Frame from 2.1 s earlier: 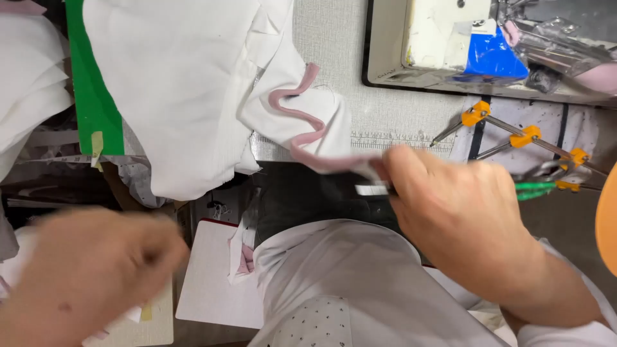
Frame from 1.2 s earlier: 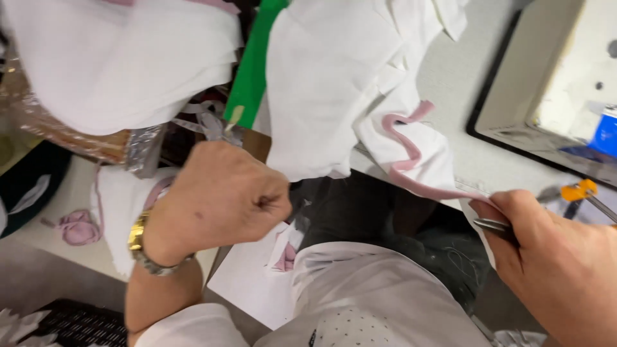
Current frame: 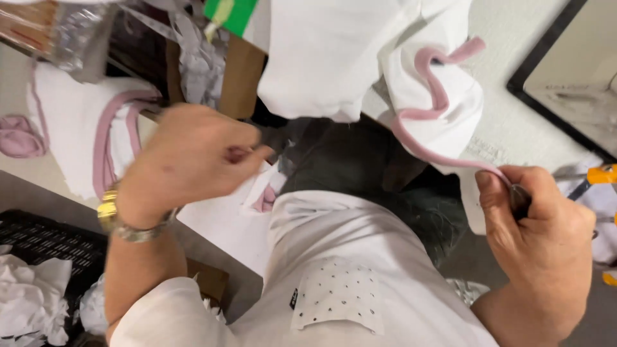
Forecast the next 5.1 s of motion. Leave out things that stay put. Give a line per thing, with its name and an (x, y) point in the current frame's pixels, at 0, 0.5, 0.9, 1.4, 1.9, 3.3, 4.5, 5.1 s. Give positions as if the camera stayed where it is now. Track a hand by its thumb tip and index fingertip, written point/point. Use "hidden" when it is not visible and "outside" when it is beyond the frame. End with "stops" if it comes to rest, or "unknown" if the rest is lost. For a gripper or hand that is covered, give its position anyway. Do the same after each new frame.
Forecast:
white fabric piece with pink trim: (439, 108) (469, 107) (531, 152) (521, 132) (473, 125) (471, 101) (493, 158) (454, 160)
scissors with green-wrapped handles: (521, 198) (512, 207) (589, 197) (590, 230) (547, 183) (505, 154) (497, 239) outside
right hand: (490, 180)/(501, 181) (493, 184)/(494, 161) (566, 176)/(553, 171) outside/(578, 190) (540, 167)/(537, 142) (495, 159)/(485, 162) (498, 217)/(479, 223) outside

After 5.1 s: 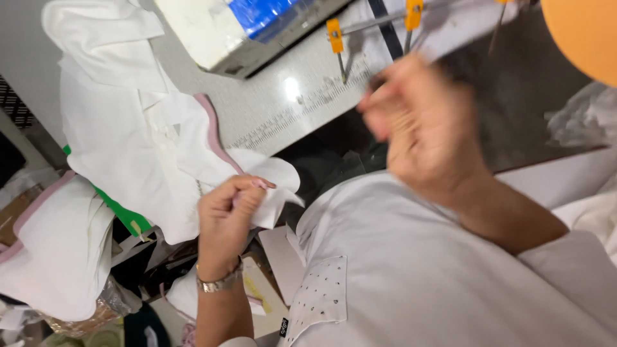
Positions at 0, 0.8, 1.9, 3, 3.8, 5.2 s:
white fabric piece with pink trim: (241, 169) (213, 142) (221, 154) (197, 155) (190, 109) (200, 100)
scissors with green-wrapped handles: (390, 92) (306, 147) (320, 96) (305, 109) (306, 116) (316, 114)
left hand: (258, 184)/(269, 185) (232, 138)/(244, 144) (266, 159)/(268, 154) (205, 141)/(228, 123) (237, 117)/(240, 118) (265, 119)/(212, 102)
right hand: (397, 80)/(382, 91) (279, 146)/(281, 151) (299, 98)/(294, 108) (261, 115)/(261, 112) (264, 118)/(262, 108) (265, 107)/(255, 112)

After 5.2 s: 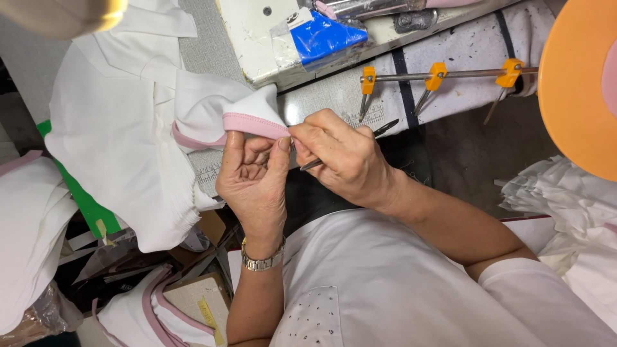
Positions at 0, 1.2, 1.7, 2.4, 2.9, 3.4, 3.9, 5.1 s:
white fabric piece with pink trim: (231, 111) (228, 116) (192, 142) (194, 155) (226, 131) (227, 125) (226, 120) (221, 141)
scissors with green-wrapped handles: (347, 147) (340, 147) (313, 159) (314, 141) (316, 169) (305, 141) (306, 142) (317, 156)
left hand: (284, 141)/(236, 114) (283, 151)/(234, 125) (255, 157)/(256, 138) (256, 149)/(263, 141) (234, 131)/(239, 128) (241, 122)/(252, 127) (238, 123)/(250, 129) (263, 169)/(260, 177)
right hand: (299, 131)/(289, 133) (303, 140)/(301, 140) (277, 164)/(265, 147) (271, 137)/(272, 122) (289, 137)/(276, 149) (279, 147)/(261, 138) (283, 146)/(264, 140) (285, 153)/(290, 169)

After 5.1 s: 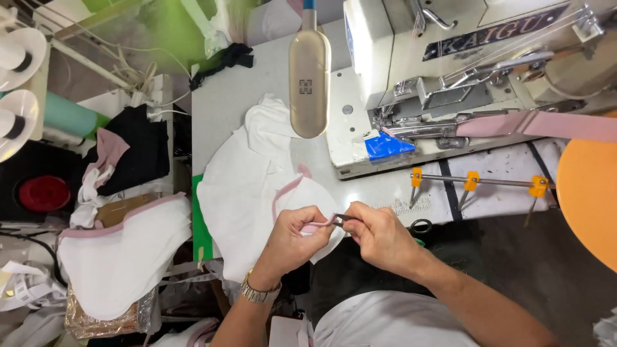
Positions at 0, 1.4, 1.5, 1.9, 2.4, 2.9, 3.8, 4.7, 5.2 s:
white fabric piece with pink trim: (307, 200) (317, 184) (323, 185) (321, 191) (310, 185) (312, 183) (315, 196) (327, 204) (318, 205)
scissors with green-wrapped handles: (371, 225) (393, 221) (389, 212) (369, 207) (367, 207) (367, 206) (385, 220) (390, 216) (392, 216)
left hand: (330, 226)/(327, 230) (317, 178)/(317, 175) (320, 175)/(316, 180) (320, 182)/(326, 191) (326, 188)/(333, 198) (330, 188)/(336, 196) (347, 222)/(342, 224) (327, 201)/(332, 201) (340, 229)/(336, 233)
right hand: (347, 218)/(349, 231) (388, 217)/(394, 228) (386, 212)/(387, 222) (359, 208)/(363, 219) (356, 207)/(360, 217) (356, 206)/(360, 215) (363, 216)/(364, 222) (357, 204)/(355, 208) (357, 209)/(362, 211)

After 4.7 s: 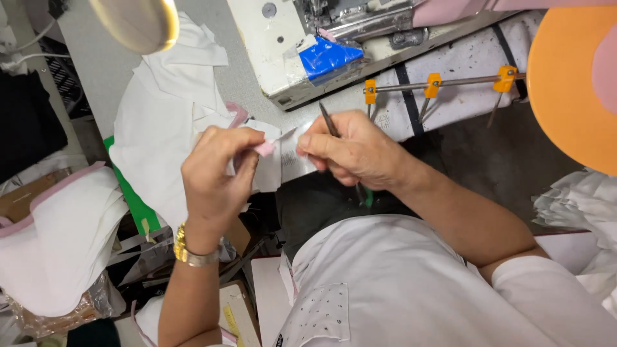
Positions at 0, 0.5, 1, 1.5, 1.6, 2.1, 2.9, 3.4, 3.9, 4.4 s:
white fabric piece with pink trim: (265, 149) (257, 151) (259, 138) (259, 136) (259, 138) (260, 129) (260, 131) (256, 130) (256, 135) (253, 137)
scissors with green-wrapped handles: (342, 149) (345, 147) (369, 142) (342, 145) (350, 135) (334, 153) (336, 150) (334, 167) (344, 159) (334, 214)
left hand: (264, 145)/(270, 144) (288, 175)/(283, 180) (285, 145)/(287, 141) (299, 153)/(285, 142) (300, 153)/(285, 141) (298, 143)/(276, 134) (298, 146)/(272, 136) (295, 148)/(252, 129) (301, 153)/(259, 139) (287, 152)/(249, 139)
right hand: (301, 143)/(301, 147) (304, 147)/(311, 149) (330, 132)/(324, 121) (311, 140)/(307, 143) (317, 140)/(314, 141) (309, 162)/(307, 159) (319, 142)/(313, 147) (318, 149)/(307, 136) (311, 144)/(314, 153) (310, 228)/(315, 231)

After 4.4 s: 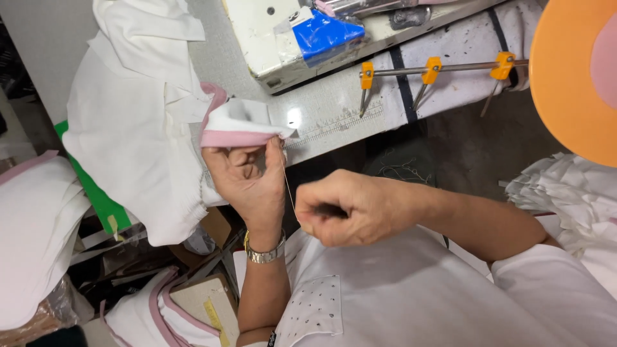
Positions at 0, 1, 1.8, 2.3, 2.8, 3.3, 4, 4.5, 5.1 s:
white fabric piece with pink trim: (239, 123) (237, 113) (245, 113) (251, 118) (248, 113) (250, 114) (248, 118) (251, 121) (248, 124)
scissors with green-wrapped handles: (333, 209) (368, 166) (323, 132) (364, 60) (329, 141) (327, 138) (329, 154) (329, 149) (327, 161)
left hand: (277, 140)/(235, 126) (246, 126)/(246, 124) (276, 130)/(262, 121) (286, 143)/(258, 124) (277, 133)/(236, 104) (283, 137)/(248, 114) (282, 146)/(251, 122) (289, 148)/(256, 127) (286, 153)/(248, 147)
right hand: (307, 224)/(312, 228) (329, 101)/(312, 107) (298, 134)/(294, 144) (338, 76)/(333, 96) (305, 144)/(292, 145) (301, 138)/(303, 151) (308, 156)/(295, 154) (305, 149)/(302, 157) (297, 151)/(302, 142)

